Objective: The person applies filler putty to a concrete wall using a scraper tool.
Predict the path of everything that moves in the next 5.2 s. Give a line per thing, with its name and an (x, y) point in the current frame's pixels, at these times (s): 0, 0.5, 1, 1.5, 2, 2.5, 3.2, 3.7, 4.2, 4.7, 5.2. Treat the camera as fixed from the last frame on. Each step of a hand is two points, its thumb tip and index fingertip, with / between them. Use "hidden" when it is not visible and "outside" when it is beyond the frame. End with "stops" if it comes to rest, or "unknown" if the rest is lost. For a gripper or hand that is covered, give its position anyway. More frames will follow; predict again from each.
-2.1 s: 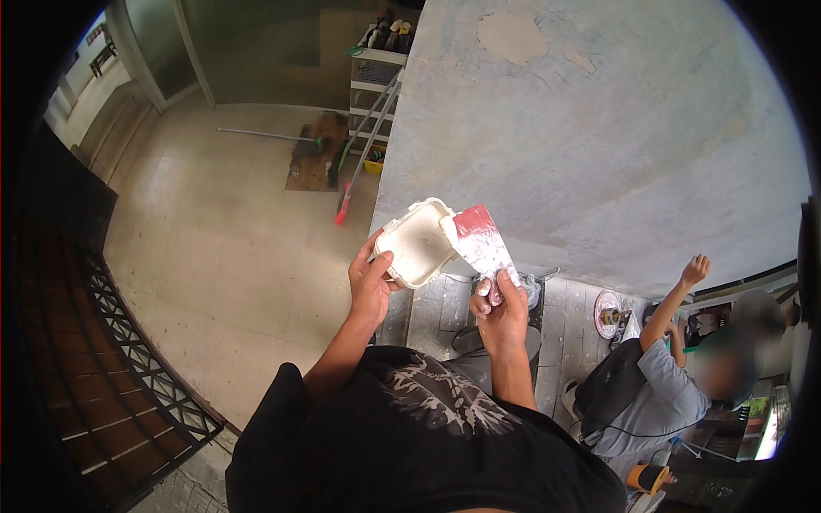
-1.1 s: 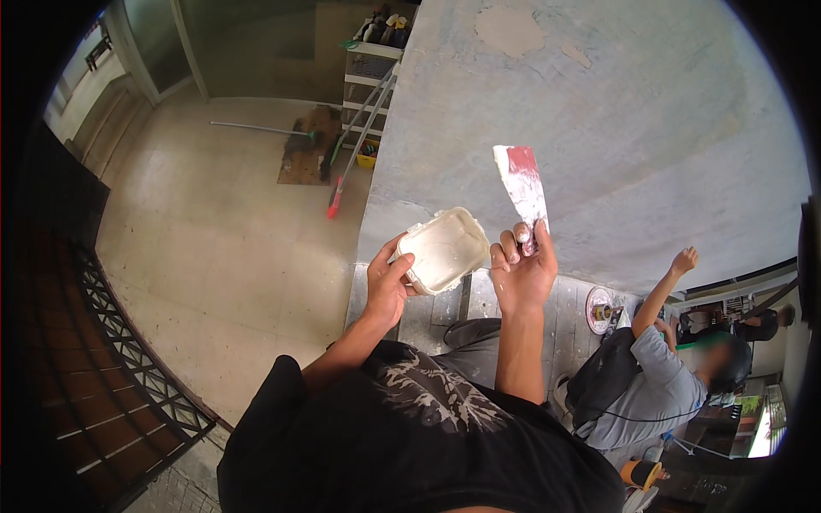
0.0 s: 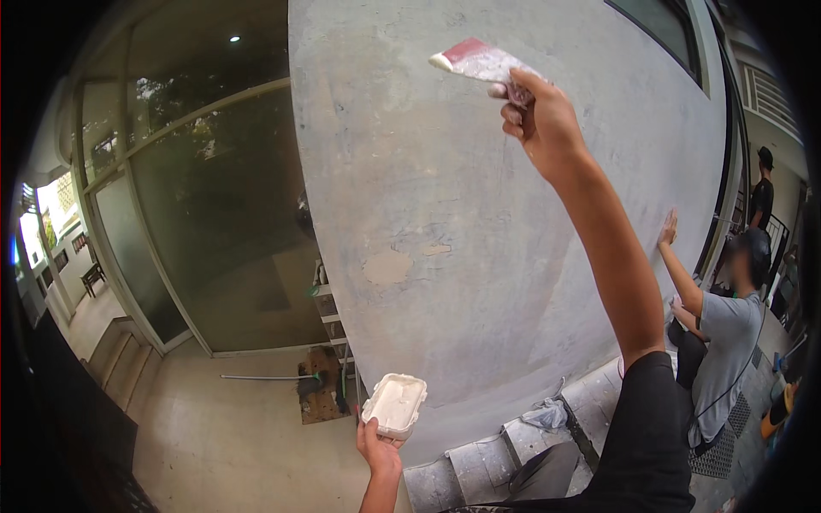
white plastic putty tub: (395, 405) (350, 453) (347, 456) (367, 448) (368, 448) (365, 449) (364, 447) (354, 450) (354, 448) (368, 446) (366, 447)
red putty scraper: (488, 64) (402, 117) (434, 44) (430, 66) (418, 131) (419, 66) (403, 143) (406, 95) (421, 38) (426, 145) (410, 89)
left hand: (372, 421)/(371, 409) (333, 471)/(332, 461) (329, 474)/(329, 464) (348, 467)/(347, 455) (347, 469)/(346, 454) (344, 468)/(346, 454) (345, 467)/(346, 455) (335, 470)/(337, 457) (337, 470)/(335, 457) (347, 466)/(349, 452) (349, 465)/(348, 453)
right hand: (513, 70)/(505, 77) (420, 144)/(405, 119) (448, 60)/(447, 56) (448, 78)/(451, 79) (448, 142)/(432, 130) (425, 82)/(430, 81) (428, 158)/(413, 147) (424, 110)/(414, 100) (436, 41)/(430, 34) (448, 153)/(429, 147) (418, 102)/(415, 100)

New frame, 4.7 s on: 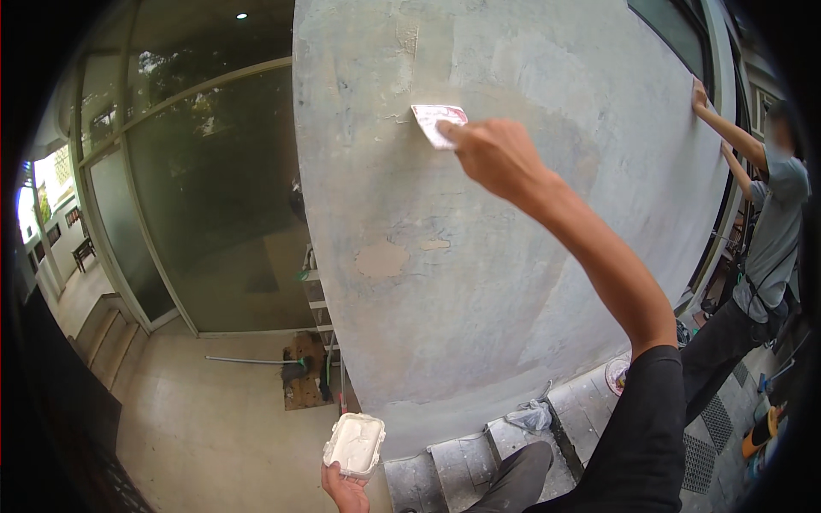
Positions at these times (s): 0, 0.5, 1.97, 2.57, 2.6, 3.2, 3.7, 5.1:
white plastic putty tub: (354, 445) (352, 445) (340, 454) (339, 445) (339, 446) (337, 445) (338, 449) (351, 441)
red putty scraper: (440, 126) (427, 62) (449, 170) (480, 134) (484, 135) (463, 134) (473, 94) (505, 67)
left hand: (332, 465)/(334, 450) (334, 464)/(333, 450) (320, 472)/(323, 458) (318, 466)/(321, 453) (318, 466)/(321, 452) (315, 467)/(318, 453) (318, 470)/(318, 455) (328, 458)/(331, 445)
right hand: (464, 137)/(443, 129) (435, 78)/(432, 76) (475, 168)/(466, 166) (501, 146)/(478, 123) (505, 154)/(482, 132) (486, 155)/(465, 132) (485, 109)/(475, 100) (521, 78)/(515, 68)

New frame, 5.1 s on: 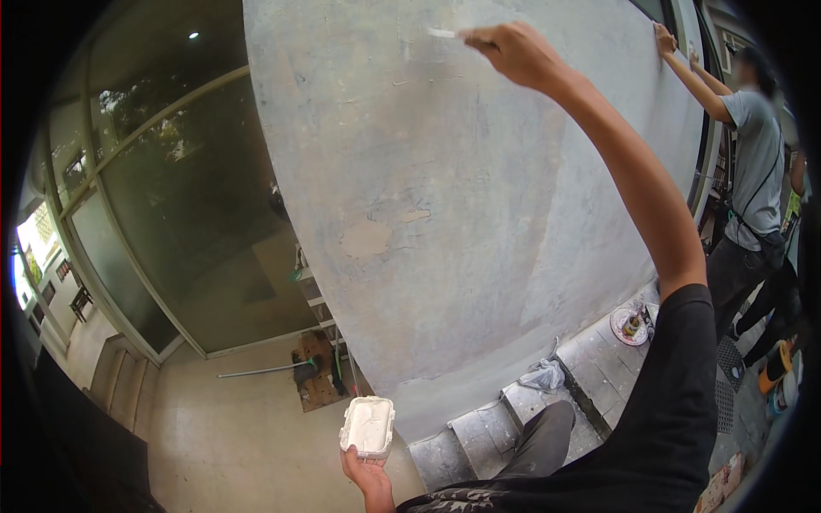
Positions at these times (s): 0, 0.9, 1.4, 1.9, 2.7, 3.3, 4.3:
white plastic putty tub: (368, 427) (353, 438) (351, 433) (350, 430) (350, 436) (351, 439) (358, 436)
red putty scraper: (454, 35) (442, 56) (423, 33) (414, 14) (420, 131) (398, 92) hidden
left hand: (349, 448)/(349, 434) (337, 461)/(338, 448) (335, 458)/(335, 443) (335, 454)/(332, 441) (335, 460)/(333, 448) (335, 462)/(335, 451) (341, 458)/(341, 445)
right hand: (471, 42)/(464, 34) (453, 69)/(451, 63) (440, 45)/(432, 41) (430, 24)/(425, 22) (430, 149)/(422, 142) (416, 102)/(399, 100) (395, 32)/(391, 39)

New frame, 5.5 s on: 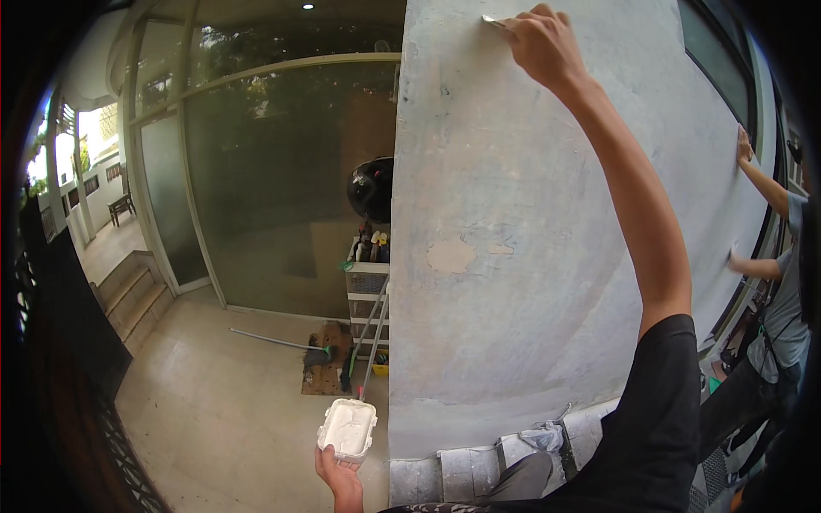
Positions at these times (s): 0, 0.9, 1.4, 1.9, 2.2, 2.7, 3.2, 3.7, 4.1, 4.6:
white plastic putty tub: (348, 430) (335, 434) (325, 440) (321, 437) (316, 438) (325, 440) (334, 446) (332, 443) (337, 437) (358, 421)
red putty scraper: (498, 23) (438, 105) outside outside (409, 63) (419, 106) (413, 112) (443, 65) (594, 61) (571, 199)
left hand: (328, 449)/(325, 435) (318, 455)/(315, 442) (307, 460)/(305, 446) (302, 459)/(300, 445) (299, 461)/(294, 446) (308, 463)/(302, 448) (318, 468)/(311, 453) (314, 465)/(309, 451) (318, 457)/(315, 444) (332, 435)/(335, 424)
right hand: (513, 29)/(499, 26) (451, 109)/(450, 115) outside outside/(444, 7) (433, 60)/(436, 70) (432, 113)/(424, 111) (423, 135)/(421, 130) (439, 68)/(466, 81) (603, 75)/(602, 66) (582, 217)/(574, 210)

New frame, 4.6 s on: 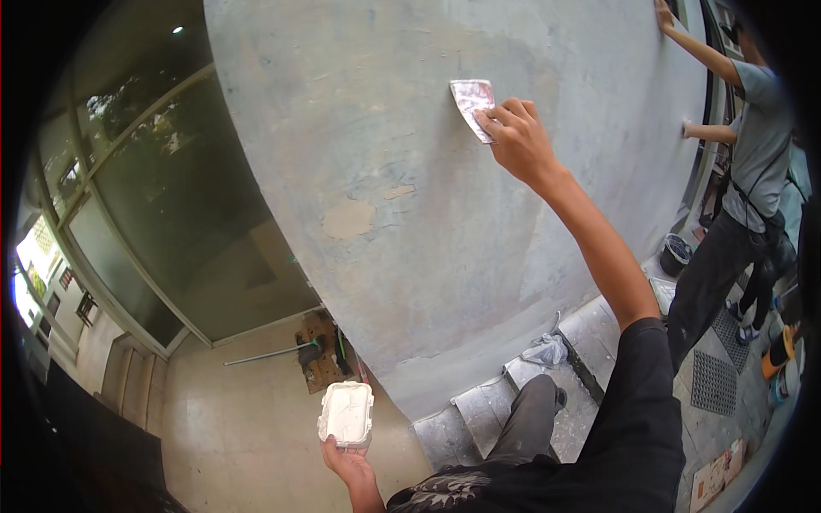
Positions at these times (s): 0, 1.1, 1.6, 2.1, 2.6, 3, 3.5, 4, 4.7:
white plastic putty tub: (346, 414) (392, 396) (415, 402) (406, 403) (401, 406) (406, 405) (409, 404) (407, 400) (394, 394)
red putty scraper: (475, 108) (430, 394) (473, 399) (475, 365) (439, 374) (433, 391) (420, 407) (418, 403) (408, 389)
left hand: (327, 439)/(329, 424) (379, 420)/(367, 405) (401, 422)/(390, 404) (394, 423)/(381, 405) (387, 423)/(378, 404) (390, 421)/(383, 398) (389, 418)/(385, 399) (388, 415)/(385, 400) (400, 415)/(375, 400)
right hand: (495, 124)/(483, 119) (449, 380)/(450, 389) (489, 384)/(489, 392) (491, 362)/(493, 365) (453, 370)/(459, 369) (443, 385)/(445, 378) (430, 399)/(432, 395) (425, 393)/(433, 392) (411, 384)/(424, 384)

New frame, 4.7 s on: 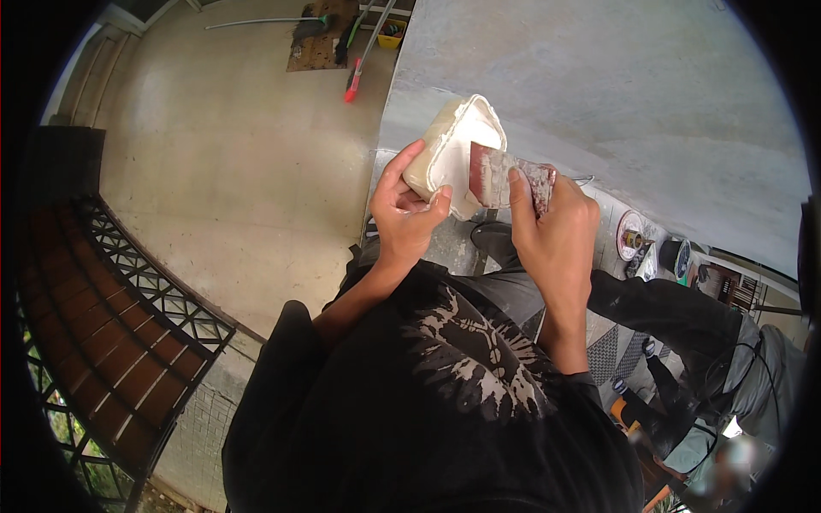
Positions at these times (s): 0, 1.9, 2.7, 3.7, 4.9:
white plastic putty tub: (455, 154) (454, 147) (460, 143) (470, 161) (475, 156)
red putty scraper: (505, 178) (515, 159) (508, 164) (537, 147) (523, 187)
left hand: (448, 191)/(418, 143) (452, 180)/(420, 134) (446, 170)/(421, 136) (434, 174)/(428, 141) (444, 177)/(429, 141)
right hand: (520, 179)/(532, 192) (535, 150)/(544, 170) (538, 162)/(536, 182) (552, 170)/(559, 168) (552, 197)/(545, 199)

